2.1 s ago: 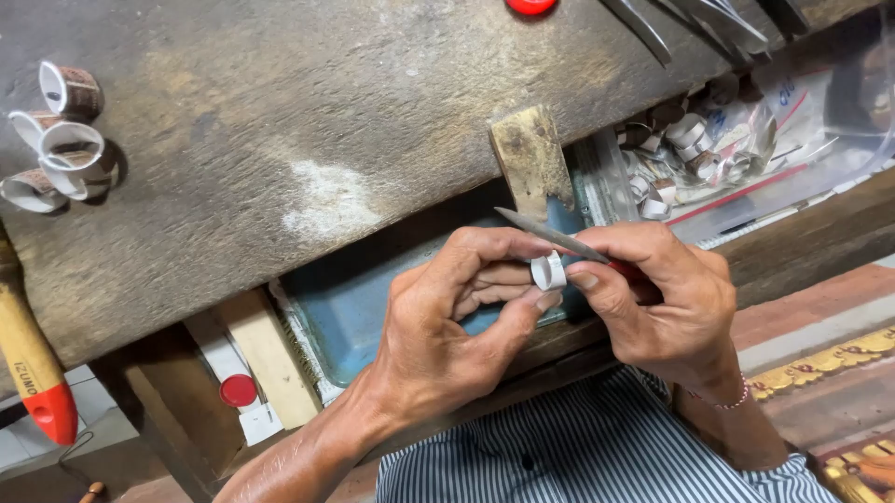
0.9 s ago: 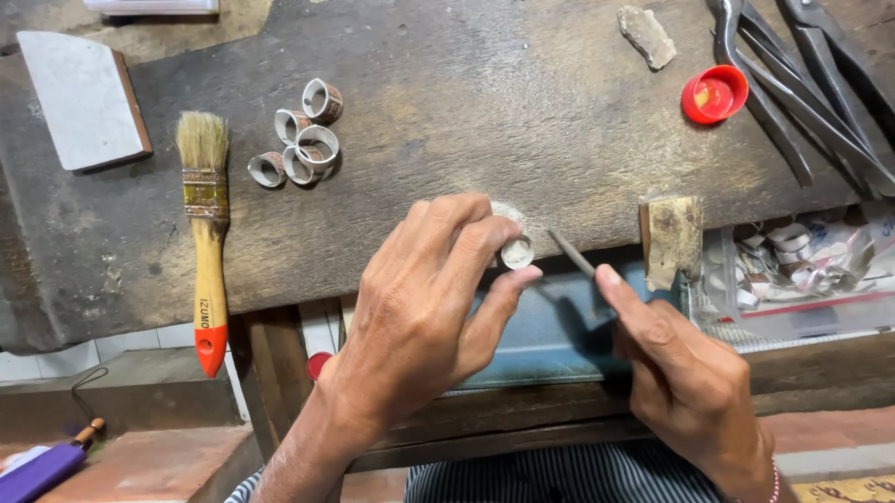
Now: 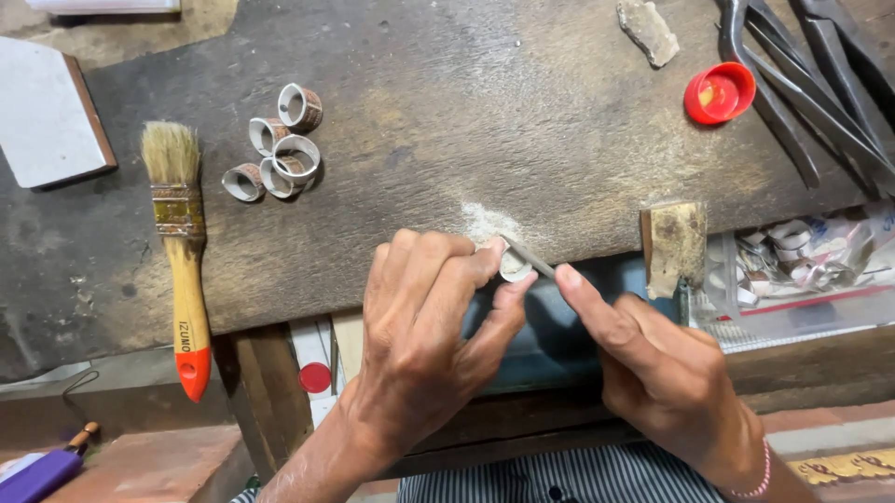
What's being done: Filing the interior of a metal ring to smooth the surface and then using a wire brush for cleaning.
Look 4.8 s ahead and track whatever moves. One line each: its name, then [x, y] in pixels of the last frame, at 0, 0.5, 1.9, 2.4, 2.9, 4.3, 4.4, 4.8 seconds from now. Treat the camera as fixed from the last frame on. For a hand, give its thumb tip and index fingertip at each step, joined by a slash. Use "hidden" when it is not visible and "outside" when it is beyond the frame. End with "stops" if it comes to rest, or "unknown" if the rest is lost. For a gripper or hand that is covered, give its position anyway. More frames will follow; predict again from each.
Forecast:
pointed metal hand file: [536, 261] [548, 280] [547, 239] [540, 248] [541, 258] [544, 251] [546, 283] [544, 256]
right hand: [617, 319]/[571, 276] [618, 341]/[583, 302] [616, 315]/[580, 265] [607, 311]/[577, 272] [600, 327]/[578, 276] [605, 333]/[584, 280] [605, 346]/[583, 306] [610, 332]/[582, 285]

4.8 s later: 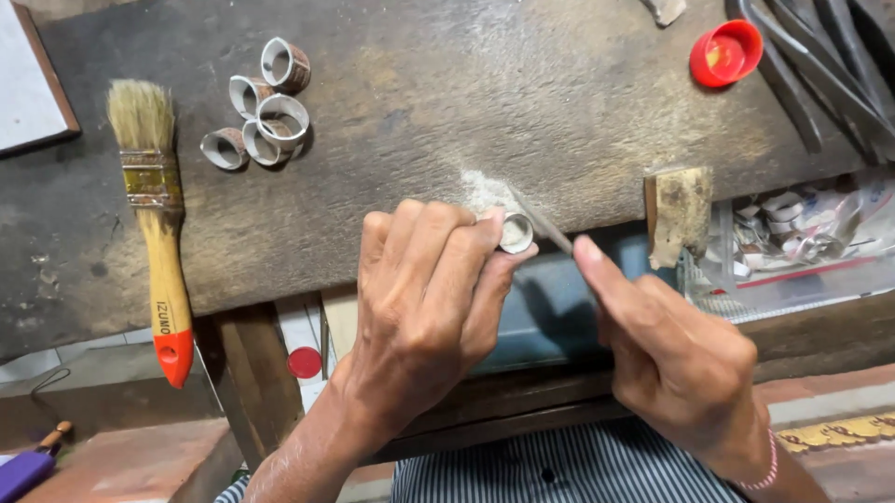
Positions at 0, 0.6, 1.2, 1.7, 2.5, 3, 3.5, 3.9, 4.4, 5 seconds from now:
pointed metal hand file: [547, 225] [534, 229] [497, 191] [491, 186] [533, 204] [535, 207] [548, 221] [540, 205] [546, 237] [527, 226]
right hand: [614, 302]/[586, 254] [600, 298]/[567, 255] [576, 268]/[542, 217] [573, 263]/[538, 214] [595, 276]/[572, 227] [601, 280]/[576, 236] [611, 305]/[588, 248] [601, 280]/[577, 230] [615, 302]/[583, 264] [596, 299]/[561, 250]

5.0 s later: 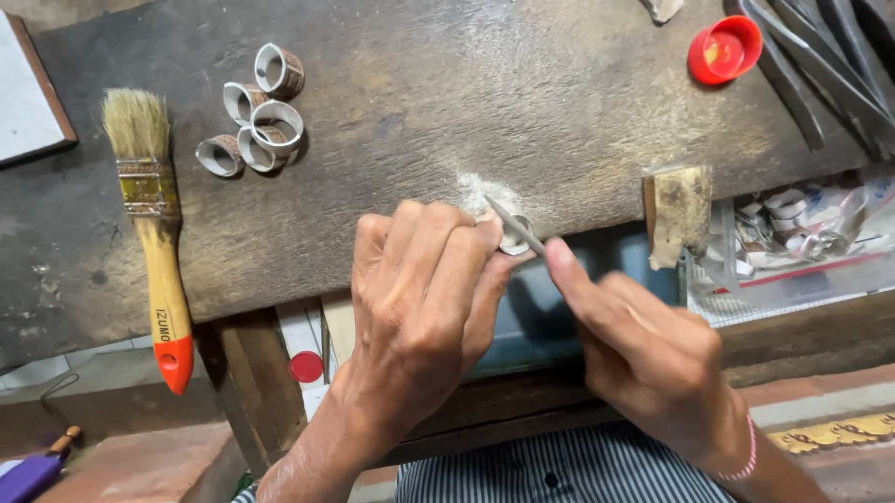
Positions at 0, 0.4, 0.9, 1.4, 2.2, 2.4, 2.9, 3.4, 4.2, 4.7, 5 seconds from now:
pointed metal hand file: [522, 231] [522, 234] [499, 205] [533, 224] [556, 245] [528, 257] [586, 245] [587, 241] [605, 250] [595, 252] [586, 248]
left hand: [510, 237]/[496, 237] [511, 238]/[493, 239] [508, 238]/[491, 240] [513, 238]/[485, 250] [518, 244]/[494, 225] [510, 237]/[496, 238] [528, 246]/[493, 223] [534, 253]/[494, 227] [474, 275]/[473, 251] [461, 285]/[461, 286] [532, 288]/[490, 226]
right hand: [591, 301]/[556, 254] [590, 304]/[557, 259] [579, 284]/[544, 230] [590, 303]/[568, 251] [611, 317]/[593, 265] [586, 317]/[567, 274] [627, 312]/[625, 259] [632, 315]/[609, 246] [644, 313]/[608, 254] [638, 310]/[605, 254] [623, 307]/[606, 248]

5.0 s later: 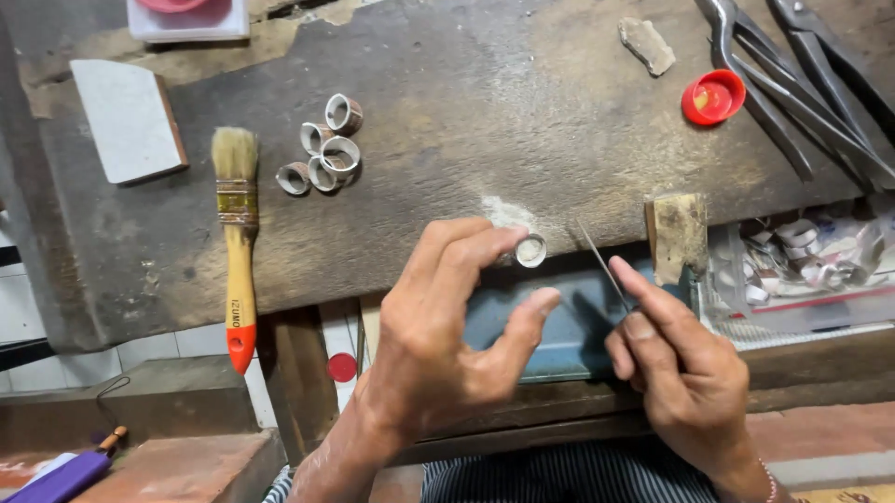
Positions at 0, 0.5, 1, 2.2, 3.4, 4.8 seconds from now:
silver metal ring: [530, 250] [541, 246] [546, 243] [547, 242] [620, 303] [619, 306]
pointed metal hand file: [604, 265] [589, 251] [544, 232] [565, 257] [652, 273] [684, 263]
left hand: [549, 289]/[514, 235] [545, 260]/[526, 235] [541, 256]/[527, 233] [546, 251]/[529, 236] [615, 327]/[621, 294] [614, 326]/[636, 277]
right hand: [637, 321]/[623, 266] [632, 317]/[616, 270] [600, 297]/[572, 251] [619, 319]/[596, 277] [645, 315]/[644, 285] [682, 306]/[663, 282]

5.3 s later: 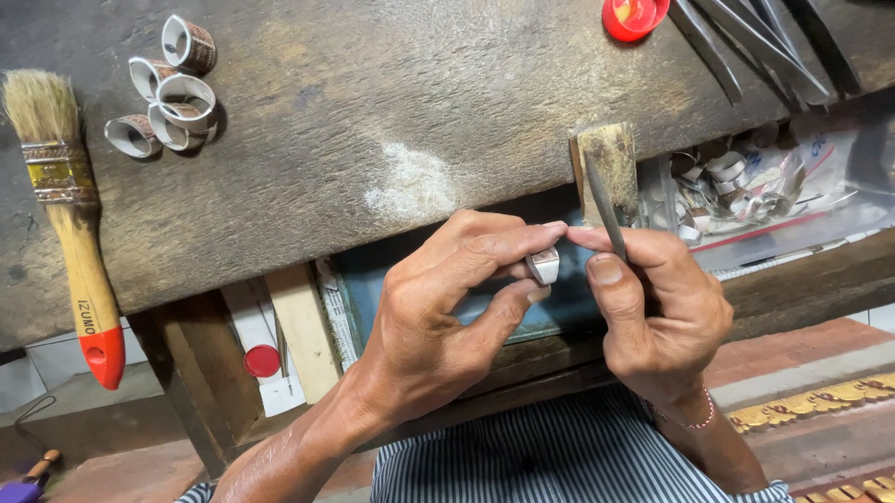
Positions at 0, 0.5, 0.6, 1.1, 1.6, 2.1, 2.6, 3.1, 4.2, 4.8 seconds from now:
silver metal ring: [544, 265] [544, 266] [544, 266] [542, 264] [541, 267] [540, 269] [541, 276] [548, 265] [564, 282] [566, 285]
pointed metal hand file: [606, 212] [601, 212] [602, 212] [602, 212] [595, 209] [569, 232] [561, 234] [565, 228] [537, 222] [532, 223]
left hand: [534, 279]/[555, 230] [556, 292]/[550, 232] [554, 291]/[549, 232] [551, 291]/[547, 227] [551, 292]/[547, 228] [547, 292]/[541, 239] [559, 298]/[539, 247] [555, 299]/[546, 240] [570, 306]/[554, 290] [573, 312]/[563, 295]
right hand: [608, 255]/[591, 236] [607, 256]/[589, 236] [607, 256]/[589, 236] [606, 257]/[588, 235] [602, 257]/[586, 233] [584, 266]/[573, 246] [580, 267]/[570, 250] [579, 268]/[576, 240] [585, 253]/[569, 250] [588, 256]/[570, 247]

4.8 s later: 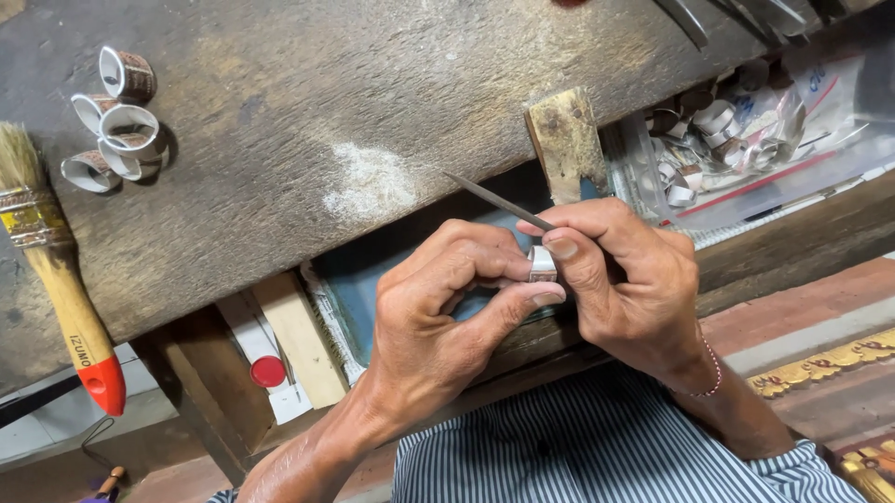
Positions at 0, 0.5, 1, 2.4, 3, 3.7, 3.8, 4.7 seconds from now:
silver metal ring: [543, 264] [533, 254] [516, 246] [503, 244] [503, 242] [518, 242] [522, 247] [525, 250]
pointed metal hand file: [503, 204] [512, 201] [516, 199] [553, 191] [547, 196] [549, 221] [541, 226] [568, 194]
left hand: [549, 292]/[537, 276] [537, 283]/[525, 245] [526, 272]/[508, 258] [514, 271]/[496, 221] [515, 273]/[492, 221] [520, 275]/[498, 225] [520, 278]/[500, 234] [527, 281]/[520, 223]
right hand: [563, 231]/[546, 224] [563, 229]/[551, 224] [562, 229]/[545, 220] [580, 232]/[565, 212] [575, 232]/[561, 212] [568, 251]/[554, 232] [562, 256]/[557, 240] [586, 234]/[563, 223]

